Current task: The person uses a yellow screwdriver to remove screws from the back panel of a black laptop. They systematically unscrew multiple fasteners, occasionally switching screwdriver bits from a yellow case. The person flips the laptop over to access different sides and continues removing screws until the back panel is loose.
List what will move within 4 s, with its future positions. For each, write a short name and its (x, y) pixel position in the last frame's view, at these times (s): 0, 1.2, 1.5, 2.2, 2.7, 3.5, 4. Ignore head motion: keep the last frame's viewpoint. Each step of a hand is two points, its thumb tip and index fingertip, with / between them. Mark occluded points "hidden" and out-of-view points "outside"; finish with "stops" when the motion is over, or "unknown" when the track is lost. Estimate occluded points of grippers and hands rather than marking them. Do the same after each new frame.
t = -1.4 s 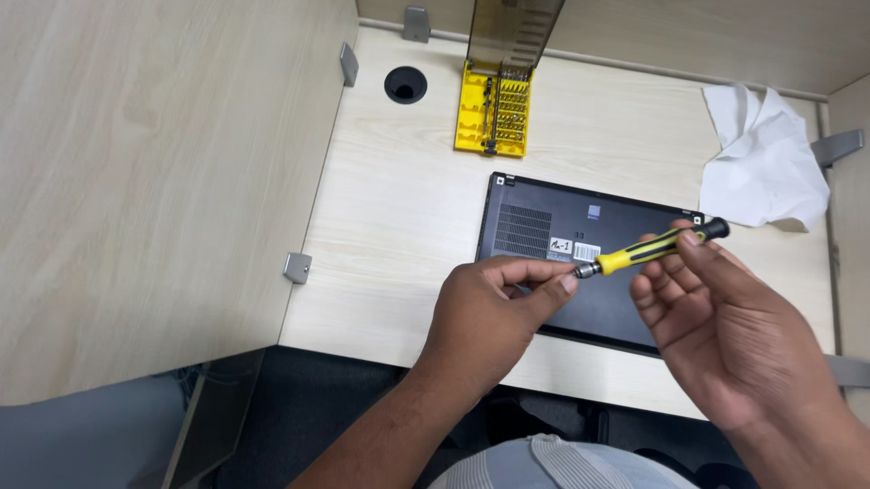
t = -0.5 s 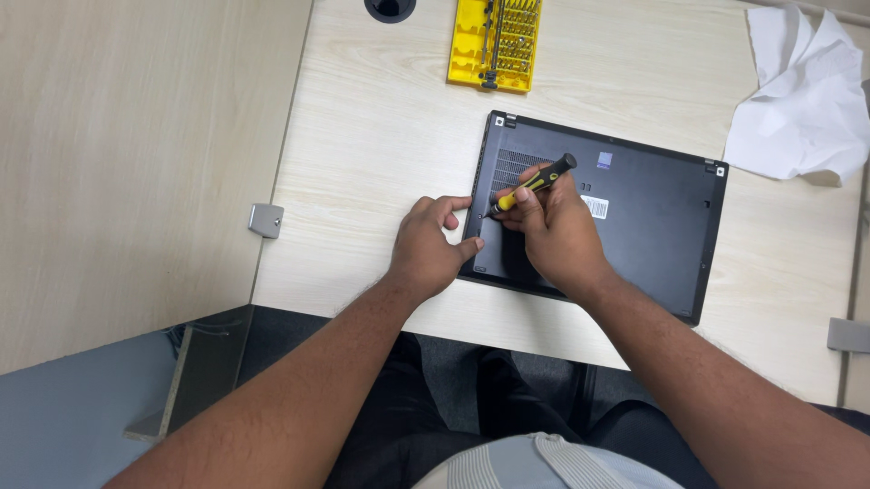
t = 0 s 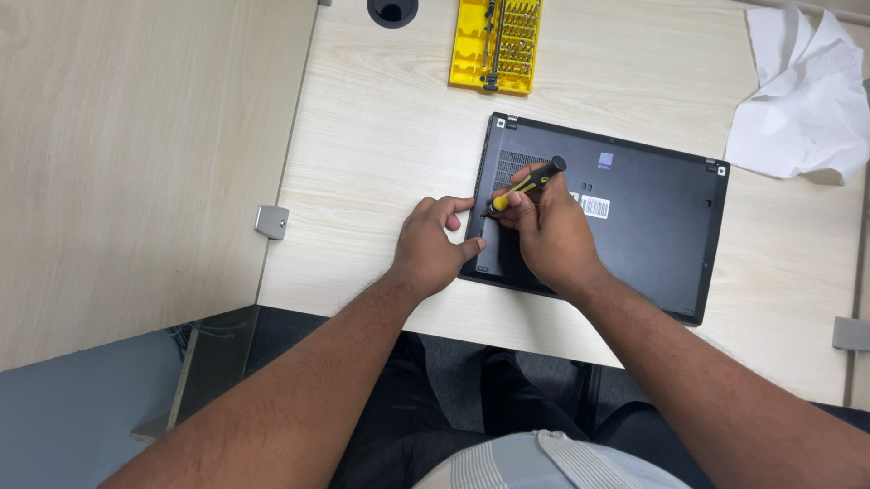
yellow and black screwdriver: (526, 186) (505, 191) (519, 188) (536, 184) (509, 191) (501, 195) (503, 195)
left hand: (482, 248)/(470, 206) (481, 248)/(470, 207) (466, 247)/(477, 207) (460, 247)/(477, 209) (460, 247)/(477, 207) (512, 233)/(514, 143) (514, 182)/(529, 163)
right hand: (515, 191)/(517, 183) (499, 201)/(497, 189) (513, 201)/(506, 191) (526, 194)/(528, 184) (500, 211)/(506, 197) (503, 214)/(504, 201) (502, 217)/(513, 216)

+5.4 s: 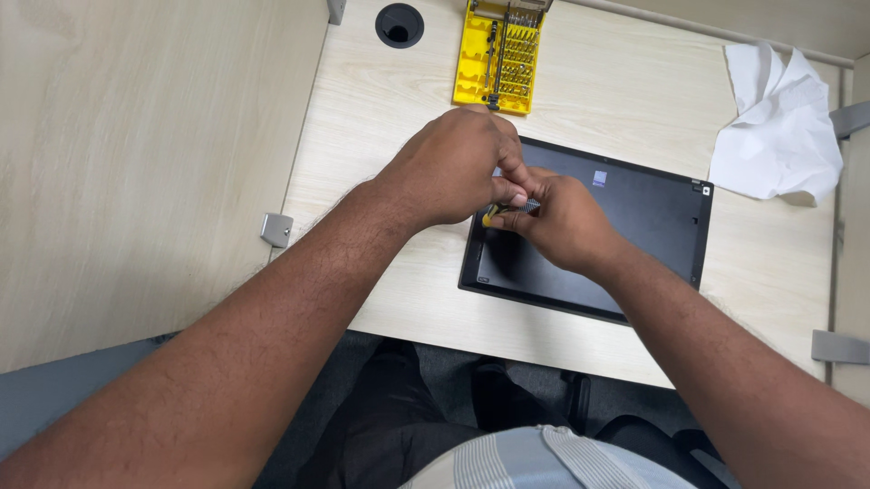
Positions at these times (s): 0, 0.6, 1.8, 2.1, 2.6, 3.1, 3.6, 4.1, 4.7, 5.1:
yellow and black screwdriver: (506, 209) (509, 206) (500, 208) (524, 172) (583, 144) (662, 126) (646, 207) (593, 250) (635, 256) (631, 247)
small metal screwdriver bit: hidden hidden hidden (494, 214) (510, 165) (582, 122) (559, 214) (517, 250) (547, 259) (542, 252)
left hand: (527, 203)/(522, 189) (527, 202)/(526, 189) (526, 200)/(519, 188) (484, 139)/(495, 135) (499, 179)/(498, 183) (580, 140)/(579, 130) (558, 227)/(550, 223) (515, 252)/(507, 259) (545, 259)/(542, 275) (537, 250)/(536, 271)
right hand: (490, 224)/(495, 204) (492, 225)/(500, 171) (495, 215)/(495, 166) (526, 184)/(528, 137) (603, 148)/(621, 111) (678, 142)/(723, 86) (687, 185)/(695, 153) (616, 235)/(616, 233) (582, 252)/(565, 252) (594, 238)/(562, 247)

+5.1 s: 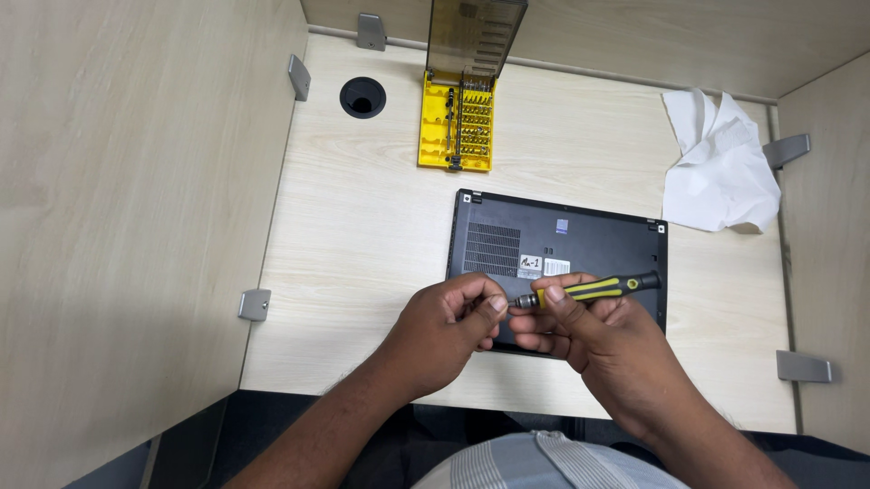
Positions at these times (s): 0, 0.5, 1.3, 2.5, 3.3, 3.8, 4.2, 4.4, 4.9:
yellow and black screwdriver: (589, 291) (621, 303) (728, 409) (744, 431) (731, 410) (723, 398) (713, 387) (684, 373) (654, 373)
small metal screwdriver bit: (510, 303) (473, 219) hidden hidden hidden hidden hidden hidden hidden
left hand: (505, 302)/(507, 321) (468, 231)/(464, 230) (460, 148)/(450, 141) (459, 153)/(446, 147) (460, 157)/(455, 138) (470, 177)/(451, 156) (467, 177)/(452, 152) (455, 153)/(448, 149) (456, 162)/(456, 149)
right hand: (554, 286)/(529, 295) (584, 298)/(562, 314) (689, 389)/(654, 392) (706, 406)/(673, 408) (692, 388)/(661, 391) (685, 376)/(651, 384) (673, 362)/(639, 376) (648, 350)/(622, 371) (621, 353)/(596, 374)

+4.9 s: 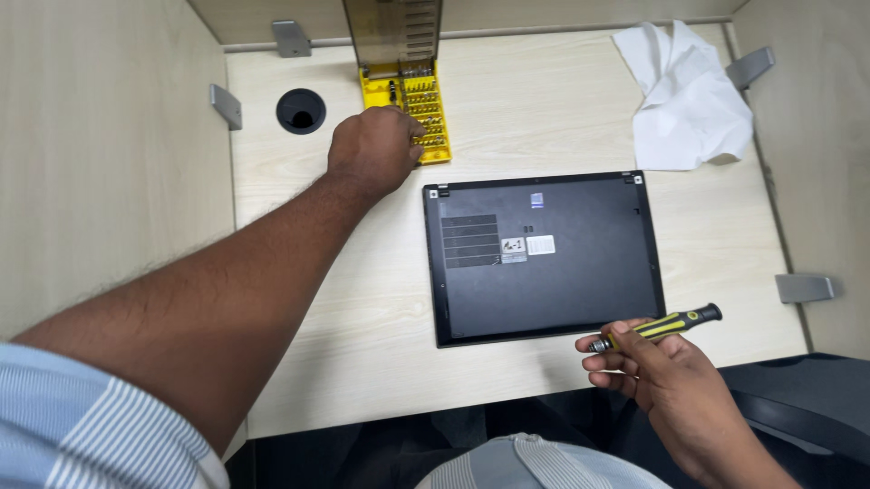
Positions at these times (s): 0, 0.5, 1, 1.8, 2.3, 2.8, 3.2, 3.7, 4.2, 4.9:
yellow and black screwdriver: (657, 329) (534, 276) (549, 389) stops
left hand: (418, 153)/(416, 140) (380, 141)/(377, 147) (392, 107)/(391, 111) (409, 105)/(407, 100) (411, 148)/(407, 138) (422, 160)/(413, 144) (428, 166)/(420, 147) (423, 160)/(415, 149) (427, 165)/(419, 148) (433, 164)/(426, 150)
right hand: (620, 316)/(599, 341) (518, 312)/(547, 274) (528, 403)/(572, 414) (528, 399)/(569, 401) stops

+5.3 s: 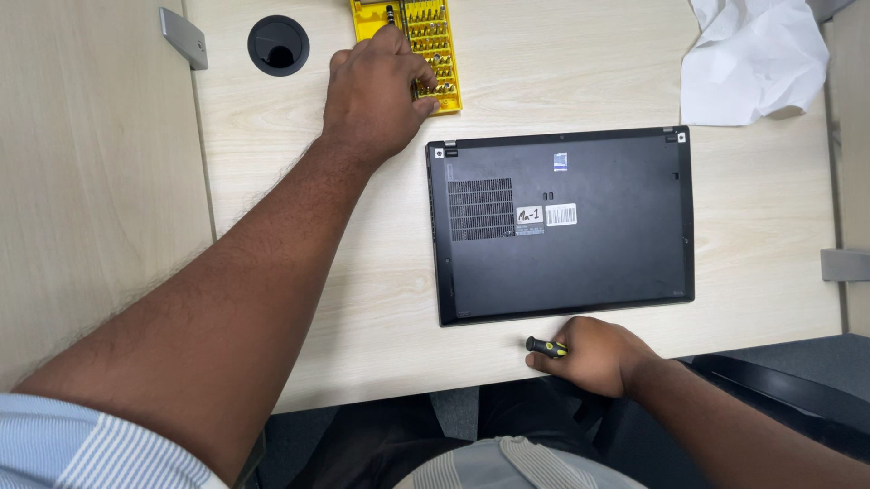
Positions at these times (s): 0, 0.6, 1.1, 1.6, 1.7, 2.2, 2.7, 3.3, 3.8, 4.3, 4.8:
yellow and black screwdriver: (555, 349) (553, 351) (555, 348) (533, 338) (547, 329) (578, 166) (514, 64) (508, 79) (537, 219) (500, 127) (461, 87)
small metal screwdriver bit: hidden hidden (407, 50) (350, 56) (346, 49) (308, 68) (329, 61) (344, 71) (444, 243) (437, 161) (424, 132)
left hand: (435, 109)/(424, 84) (425, 96)/(422, 93) (398, 52)/(392, 53) (339, 57)/(359, 25) (332, 58)/(360, 13) (301, 73)/(346, 57) (271, 60)/(342, 54) (291, 68)/(349, 59) (425, 249)/(450, 253) (428, 262)/(389, 222) (442, 303)/(438, 236)
right hand: (528, 361)/(570, 359) (528, 362)/(570, 362) (528, 362)/(571, 360) (507, 356)/(553, 369) (516, 343)/(560, 364) (629, 102)/(558, 179) (522, 24)/(499, 56) (519, 57)/(496, 81) (547, 206)/(516, 217) (488, 132)/(487, 127) (459, 104)/(468, 70)

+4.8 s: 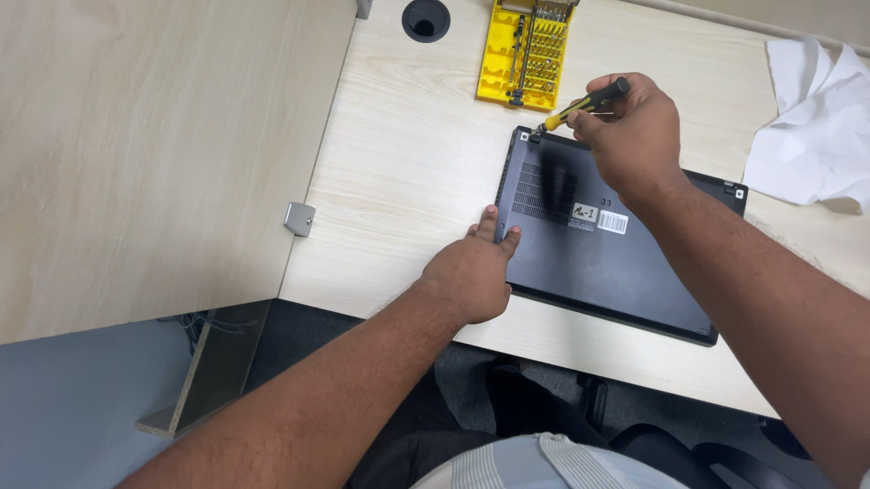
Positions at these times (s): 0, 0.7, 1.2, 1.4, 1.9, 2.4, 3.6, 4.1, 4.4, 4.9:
yellow and black screwdriver: (585, 105) (580, 106) (570, 101) (569, 101) (570, 104) (571, 101) (571, 101) (564, 97) (552, 107) (551, 105)
left hand: (497, 286)/(512, 228) (476, 283)/(512, 231) (468, 281)/(510, 232) stops
right hand: (578, 118)/(596, 92) (577, 115)/(597, 87) (563, 113)/(581, 88) (569, 93)/(585, 84) (571, 94)/(585, 86) (572, 88)/(587, 80) (570, 89)/(587, 80) (555, 97)/(574, 82) (548, 119)/(572, 88) (556, 114)/(542, 79)

